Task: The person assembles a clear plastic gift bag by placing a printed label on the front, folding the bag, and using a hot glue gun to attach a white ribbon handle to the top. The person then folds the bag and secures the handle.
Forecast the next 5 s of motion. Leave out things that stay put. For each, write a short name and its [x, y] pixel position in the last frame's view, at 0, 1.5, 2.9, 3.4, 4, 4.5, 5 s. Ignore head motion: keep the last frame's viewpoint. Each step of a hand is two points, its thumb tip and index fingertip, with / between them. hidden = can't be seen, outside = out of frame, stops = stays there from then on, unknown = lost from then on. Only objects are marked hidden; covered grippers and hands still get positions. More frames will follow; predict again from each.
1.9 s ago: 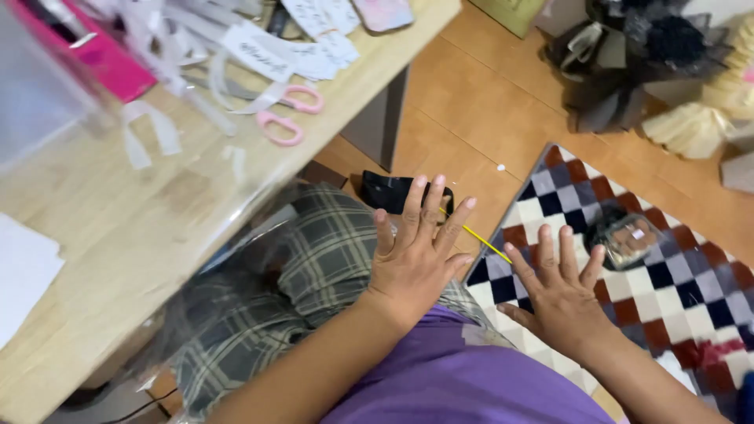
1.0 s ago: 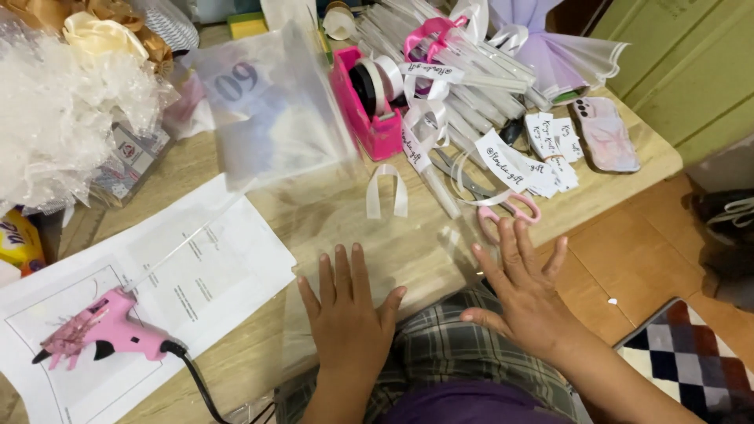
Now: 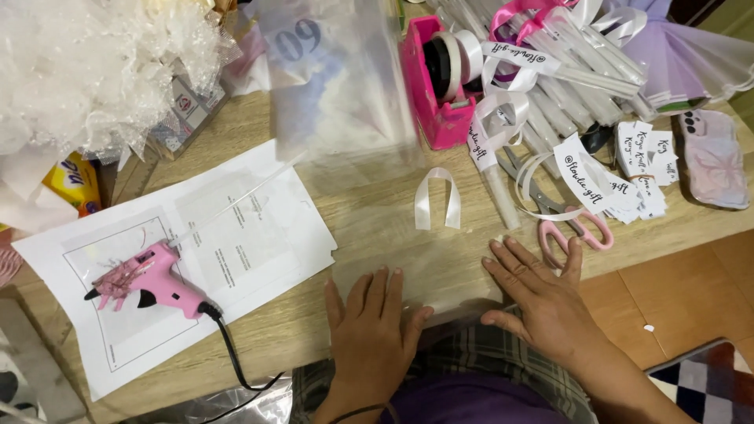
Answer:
white printed paper label: [582, 174] [576, 165] [423, 237] stops
left hand: [429, 306]/[400, 275] [409, 305]/[397, 280] [458, 288]/[422, 254] stops
right hand: [481, 316]/[485, 260] [588, 191]/[604, 174] [450, 236]/[451, 223] [461, 257]/[451, 246] [456, 263]/[449, 249] stops

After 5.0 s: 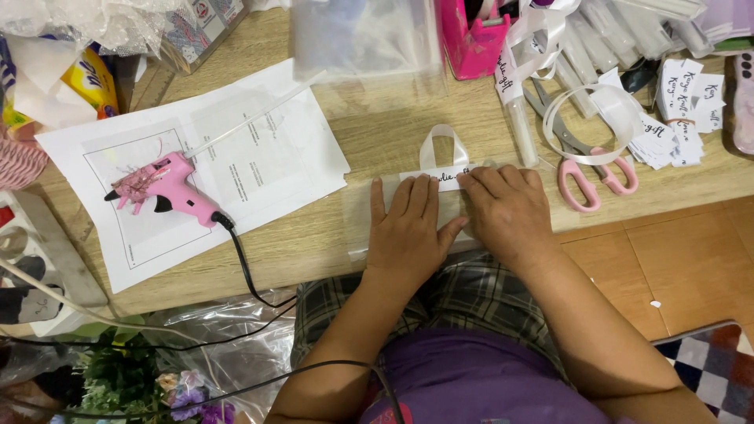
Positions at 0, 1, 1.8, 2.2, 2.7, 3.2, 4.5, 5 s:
white printed paper label: [437, 179] [437, 179] [427, 181] [422, 180] [422, 181] stops
pink tape dispenser: [474, 29] [474, 29] [474, 29] [474, 29] [474, 29] [474, 29] [465, 14] [456, 12]
left hand: [468, 218]/[432, 181] [464, 214]/[432, 179] [449, 220]/[430, 188] [446, 217]/[427, 187] [448, 220]/[424, 188] [432, 222]/[407, 191] stops
right hand: [467, 196]/[463, 180] [471, 187]/[462, 179] [541, 160]/[544, 155] [511, 181]/[518, 164] [436, 244]/[443, 186] [438, 238]/[444, 187] [505, 3]/[503, 10] [494, 19]/[491, 28]

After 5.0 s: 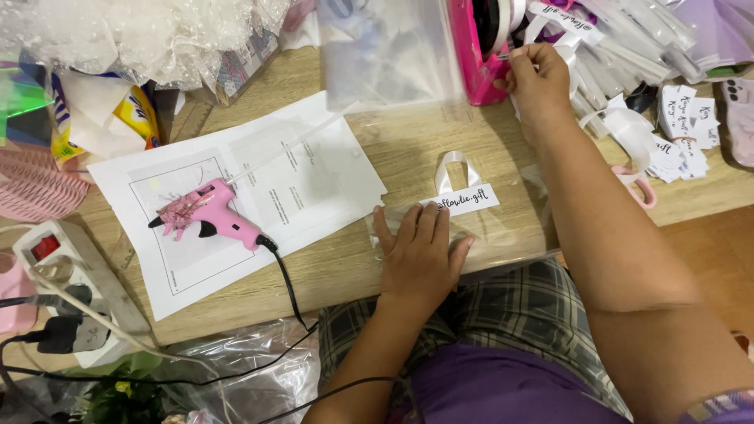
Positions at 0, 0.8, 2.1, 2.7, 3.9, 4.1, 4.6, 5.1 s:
white printed paper label: [458, 201] [466, 203] [478, 219] [478, 218] [474, 227] stops
pink tape dispenser: [485, 47] [490, 48] [506, 61] [498, 58] [513, 101] stops
small piece of tape: hidden hidden hidden hidden [439, 220] [437, 220] [439, 219] [443, 197]
left hand: [473, 237]/[445, 211] [471, 236]/[448, 213] [467, 245]/[446, 219] [468, 244]/[447, 220] [438, 226]/[432, 229] [436, 224]/[432, 229] [433, 228]/[429, 230] [416, 230]/[380, 190]
right hand: [515, 52]/[514, 61] [505, 72]/[511, 78] [503, 75]/[507, 85] [494, 76]/[501, 76] [456, 219]/[434, 208] [450, 222]/[437, 210] [444, 223]/[440, 162] [444, 191]/[451, 157]

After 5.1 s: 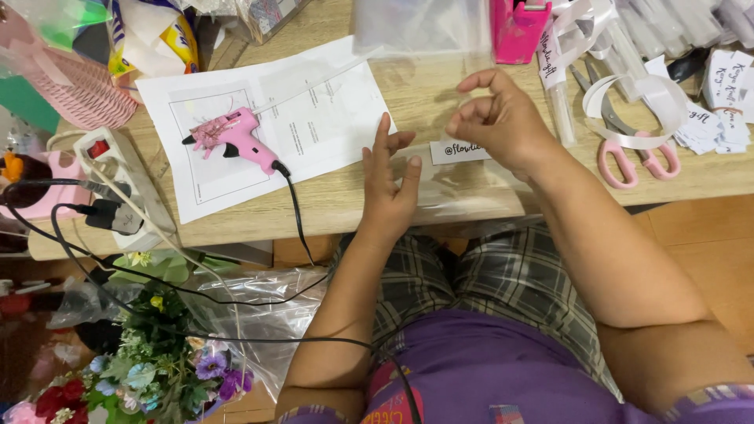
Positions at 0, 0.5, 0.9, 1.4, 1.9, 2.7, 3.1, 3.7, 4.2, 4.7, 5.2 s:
white printed paper label: [464, 151] [448, 160] [449, 161] [446, 162] [445, 147] [473, 149] [470, 148] [463, 146] [461, 146] [465, 146] [471, 149]
pink tape dispenser: [518, 25] [518, 25] [518, 25] [518, 25] [518, 25] [518, 25] [517, 5] [500, 7] [501, 8] [508, 9] [518, 11]
small piece of tape: [449, 133] [431, 154] [433, 152] [429, 155] hidden hidden hidden hidden hidden hidden hidden
left hand: [416, 160]/[387, 117] [413, 162]/[389, 117] [412, 163]/[390, 118] [421, 164]/[408, 125] [428, 167]/[428, 130] [435, 171]/[442, 151] [434, 172]/[441, 151] [437, 171]/[441, 153] [436, 172]/[442, 155] stops
right hand: [449, 126]/[461, 93] [435, 155]/[437, 123] [436, 154]/[436, 126] [434, 153]/[433, 128] [432, 156]/[435, 128] [539, 35]/[542, 23] outside/[547, 11] [545, 2]/[546, 6] outside/[547, 22] [534, 17]/[535, 19] [531, 29]/[538, 27]

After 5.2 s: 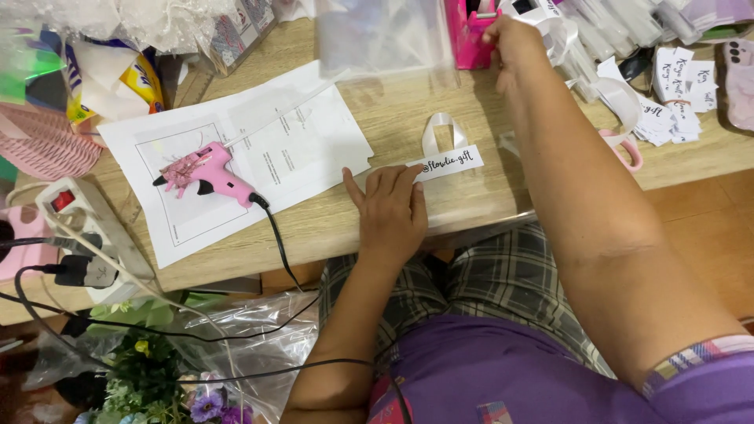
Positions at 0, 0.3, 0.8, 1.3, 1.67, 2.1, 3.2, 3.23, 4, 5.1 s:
white printed paper label: [445, 163] [447, 163] [445, 163] [445, 163] [445, 163] [445, 163] [449, 158] [449, 159] [446, 160] [441, 136]
pink tape dispenser: [474, 28] [481, 11] stops
small piece of tape: hidden [471, 40] [416, 172] [414, 173] [429, 171] [430, 166] [477, 148] [477, 149] [476, 145] hidden
left hand: [416, 188]/[422, 170] [413, 185]/[420, 169] [415, 177]/[412, 165] [414, 180]/[410, 185] [413, 182]/[409, 190] [428, 184]/[426, 171] [460, 198]/[444, 171] [460, 199]/[444, 172] [454, 194]/[434, 164] [415, 198]/[399, 178]
right hand: [489, 40]/[496, 38] [471, 37]/[473, 50] [449, 145]/[427, 171] [433, 179]/[418, 165] [435, 174]/[432, 137] [437, 161]/[441, 158] [477, 150]/[480, 145] [478, 150]/[480, 145] [482, 153]/[483, 150] [486, 164]/[495, 149]

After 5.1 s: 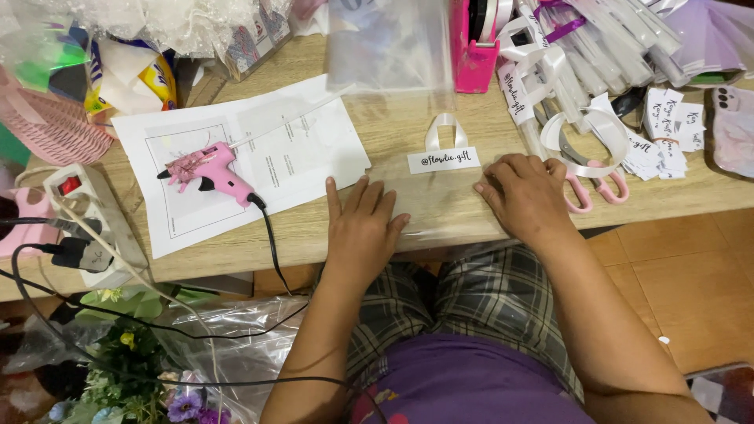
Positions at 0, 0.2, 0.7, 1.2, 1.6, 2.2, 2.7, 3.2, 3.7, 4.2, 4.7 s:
pink tape dispenser: [476, 41] [476, 41] [476, 41] [472, 36] [485, 44] [487, 47] [488, 46] [490, 49] [497, 49] stops
small piece of tape: hidden hidden hidden hidden hidden hidden hidden hidden [464, 148] [452, 154] [450, 156]
left hand: [407, 214]/[393, 193] [401, 211]/[385, 192] [396, 211]/[385, 199] [396, 211]/[384, 198] [394, 212]/[382, 199] [393, 213]/[383, 200] [393, 212]/[383, 200] [393, 215]/[384, 197] [398, 212]/[385, 197] [449, 160]/[447, 150] [446, 159]/[441, 161]
right hand: [479, 187]/[489, 173] [476, 180]/[484, 167] [509, 44]/[501, 50] [503, 35]/[509, 44] [532, 32]/[536, 51] [534, 51]/[544, 59] [529, 72]/[540, 74] [510, 72]/[523, 85] [464, 148]/[462, 143] [456, 157]/[453, 152] [455, 159]/[455, 150]

